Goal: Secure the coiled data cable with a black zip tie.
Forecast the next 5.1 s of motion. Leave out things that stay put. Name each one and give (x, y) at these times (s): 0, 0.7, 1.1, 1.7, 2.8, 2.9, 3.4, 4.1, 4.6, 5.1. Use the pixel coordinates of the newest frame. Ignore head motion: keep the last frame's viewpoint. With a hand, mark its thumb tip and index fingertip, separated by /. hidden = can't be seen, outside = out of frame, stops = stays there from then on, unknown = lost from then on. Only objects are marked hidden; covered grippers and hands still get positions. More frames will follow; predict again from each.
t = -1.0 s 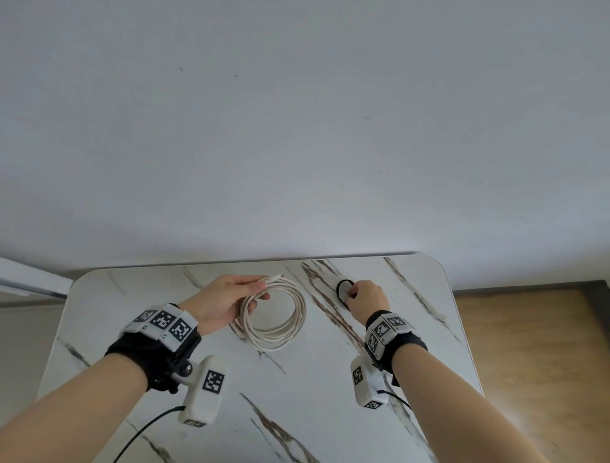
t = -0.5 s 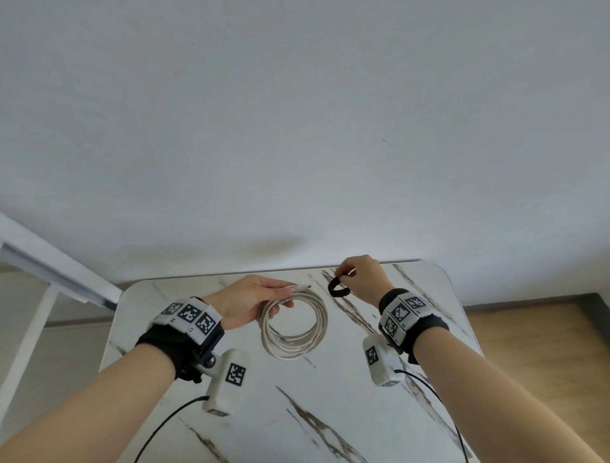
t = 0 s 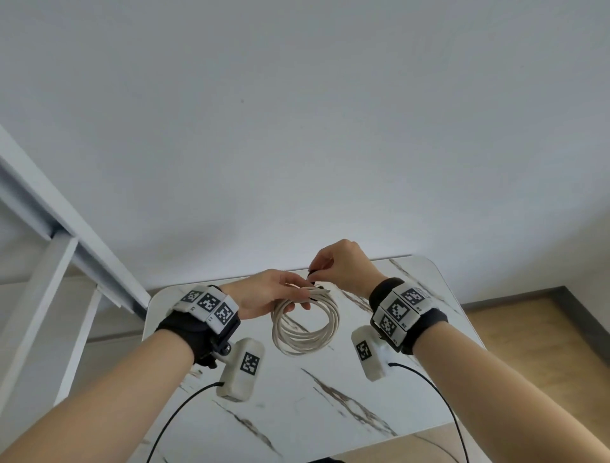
coiled white data cable: (305, 321) (299, 297) (302, 294) (289, 278) (276, 280) (277, 282) (288, 290) (295, 291) (297, 292) (293, 295)
black cable tie strap: (311, 277) (310, 281) (310, 277) (295, 259) (287, 253) (291, 252) (306, 260) (305, 266) stops
left hand: (309, 296)/(315, 294) (304, 269)/(309, 271) (304, 260)/(307, 269) (291, 244)/(289, 241) (284, 254)/(277, 250) (286, 257)/(282, 254) (298, 277)/(299, 268) (301, 279)/(308, 259) stops
right hand: (310, 277)/(311, 273) (304, 256)/(303, 256) (302, 251)/(300, 253) (302, 270)/(299, 260) (296, 239)/(292, 242) (302, 233)/(296, 238) (308, 242)/(306, 248) (298, 257)/(301, 264) (300, 258)/(297, 263) (297, 261)/(296, 265)

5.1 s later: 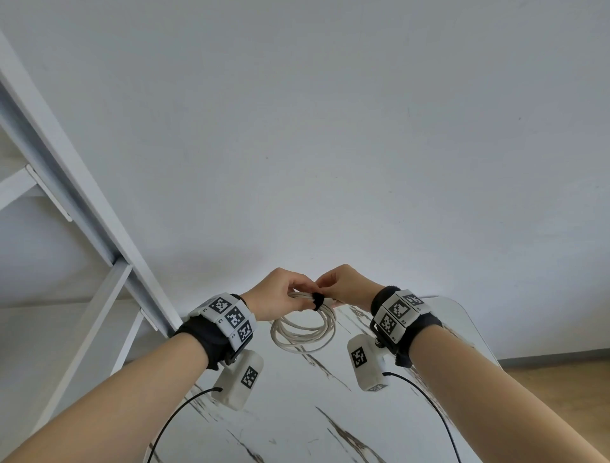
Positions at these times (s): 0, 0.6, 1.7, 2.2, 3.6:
coiled white data cable: (303, 324) (298, 324) (304, 329) (296, 300) (295, 355)
black cable tie strap: (317, 300) (301, 292) (308, 290) (286, 269) (285, 332)
left hand: (314, 306)/(322, 294) (303, 288)/(305, 283) (304, 293)/(298, 290) (283, 272)/(287, 264) (277, 355)/(282, 331)
right hand: (310, 292)/(309, 296) (302, 291)/(301, 282) (298, 302)/(308, 295) (307, 299)/(308, 278) (310, 360)/(309, 337)

